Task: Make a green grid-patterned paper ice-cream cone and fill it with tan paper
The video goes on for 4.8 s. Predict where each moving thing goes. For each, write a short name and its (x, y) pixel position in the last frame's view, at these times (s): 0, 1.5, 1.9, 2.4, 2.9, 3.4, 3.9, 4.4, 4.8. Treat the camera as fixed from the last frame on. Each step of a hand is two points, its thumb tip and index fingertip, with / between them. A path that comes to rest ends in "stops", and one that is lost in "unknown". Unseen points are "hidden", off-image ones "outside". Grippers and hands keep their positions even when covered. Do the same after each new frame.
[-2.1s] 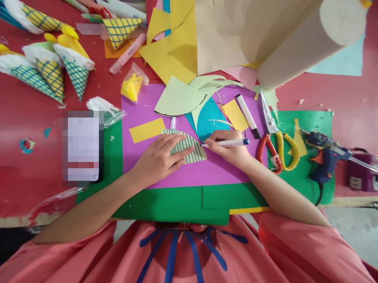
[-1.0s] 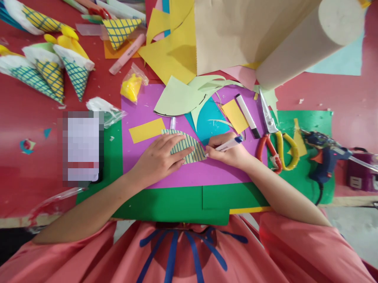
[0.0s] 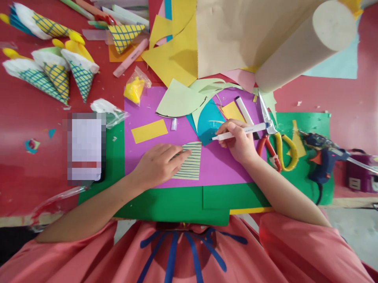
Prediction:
white marker with blue end: (240, 131) (221, 142) (222, 144) (223, 146) (223, 147) (227, 144) (221, 146) (222, 148) (223, 150)
left hand: (180, 159)/(191, 152) (183, 161)/(195, 150) (184, 161)/(194, 150) (184, 160)/(195, 150) (184, 160)/(195, 150) (182, 158)/(193, 145) stops
right hand: (225, 123)/(218, 134) (205, 140)/(204, 140) (206, 141)/(204, 143) (206, 143)/(205, 147) (205, 145)/(207, 151) (212, 138)/(209, 143) (204, 143)/(204, 147) (203, 147)/(207, 152) (203, 149)/(210, 157)

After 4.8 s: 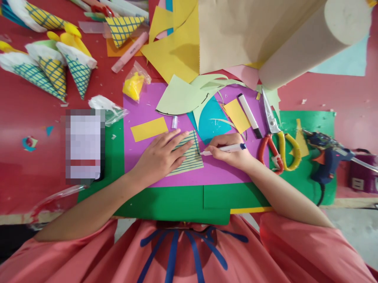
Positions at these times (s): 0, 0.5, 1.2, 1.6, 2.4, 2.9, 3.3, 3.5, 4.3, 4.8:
white marker with blue end: (224, 149) (225, 153) (224, 156) (230, 149) (224, 142) (223, 142) (223, 144) (223, 144) (225, 146) (230, 143)
right hand: (205, 148)/(211, 156) (205, 151)/(215, 160) (205, 158)/(217, 164) (211, 148)/(214, 157) (208, 139)/(206, 139) (207, 139)/(206, 140) (207, 141)/(206, 144) (207, 141)/(207, 145) (206, 145)/(209, 151) (211, 141)/(210, 147)

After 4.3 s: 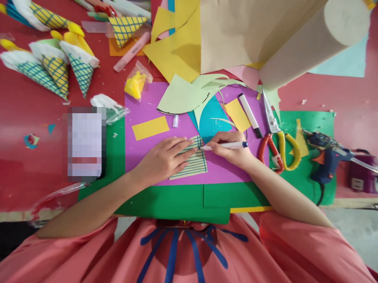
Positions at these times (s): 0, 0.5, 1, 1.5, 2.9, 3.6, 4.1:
pale green fan-shaped paper with drawn lines: (194, 160) (194, 159) (191, 152) (191, 152) (191, 152) (191, 152) (196, 164)
white marker with blue end: (225, 145) (231, 142) (222, 144) (223, 146) (225, 152) (227, 151) (229, 133)
left hand: (185, 161)/(197, 151) (185, 159)/(195, 148) (183, 154)/(192, 142) (183, 154)/(192, 142) (185, 155)/(193, 142) (185, 155)/(193, 142) (188, 167)/(200, 156)
right hand: (207, 143)/(209, 150) (211, 140)/(211, 146) (206, 142)/(205, 143) (206, 144)/(207, 148) (207, 152)/(215, 160) (209, 150)/(216, 158) (215, 132)/(210, 119)

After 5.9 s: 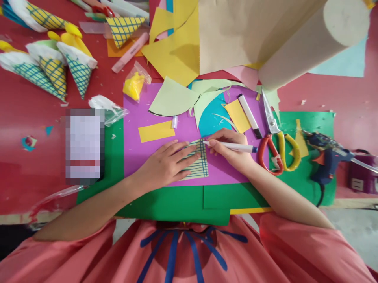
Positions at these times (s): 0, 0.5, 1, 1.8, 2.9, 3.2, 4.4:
left hand: (188, 170)/(200, 156) (188, 170)/(200, 158) (188, 170)/(200, 158) (189, 171)/(199, 154) (189, 166)/(197, 150) (188, 166)/(196, 150) (188, 163)/(195, 144)
right hand: (208, 142)/(208, 143) (205, 143)/(205, 144) (204, 143)/(204, 144) (204, 146)/(209, 152) (204, 147)/(209, 153) (204, 150)/(210, 156) (204, 150)/(210, 157)

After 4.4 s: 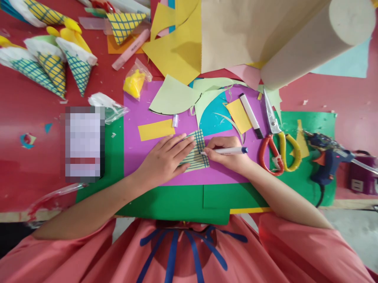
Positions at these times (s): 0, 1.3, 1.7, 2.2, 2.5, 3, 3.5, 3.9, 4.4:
pale green fan-shaped paper with drawn lines: (195, 155) (192, 149) (192, 149) (192, 149) (192, 149) (197, 148) (203, 148) (204, 157) (204, 159)
white marker with blue end: (226, 151) (225, 151) (226, 152) (226, 154) (226, 154) (237, 145) (247, 140) (237, 145) (225, 144)
left hand: (189, 162)/(195, 143) (187, 159)/(192, 139) (187, 159)/(193, 138) (187, 159)/(192, 138) (187, 159)/(192, 138) (184, 157)/(190, 140) (188, 168)/(195, 156) (191, 172)/(201, 158) (189, 168)/(199, 154)
right hand: (205, 149)/(211, 156) (204, 149)/(209, 156) (204, 152)/(213, 159) (203, 155)/(215, 162) (204, 155)/(217, 163) (216, 140)/(215, 147) (229, 130)/(225, 130) (218, 138)/(211, 138) (207, 140)/(204, 142)

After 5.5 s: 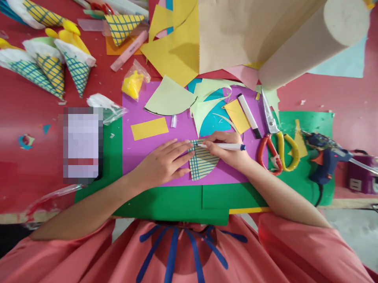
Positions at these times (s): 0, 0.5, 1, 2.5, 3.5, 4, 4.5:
pale green fan-shaped paper with drawn lines: (202, 160) (202, 160) (202, 152) (202, 148) (202, 148) (202, 148) (203, 152)
white marker with blue end: (223, 146) (223, 148) (226, 148) (225, 151) (224, 156) (223, 158) (236, 143)
right hand: (204, 143)/(204, 147) (205, 146)/(207, 154) (204, 146)/(208, 146) (205, 150)/(215, 157) (203, 159)/(218, 164) (204, 162)/(219, 166) (214, 140)/(214, 148)

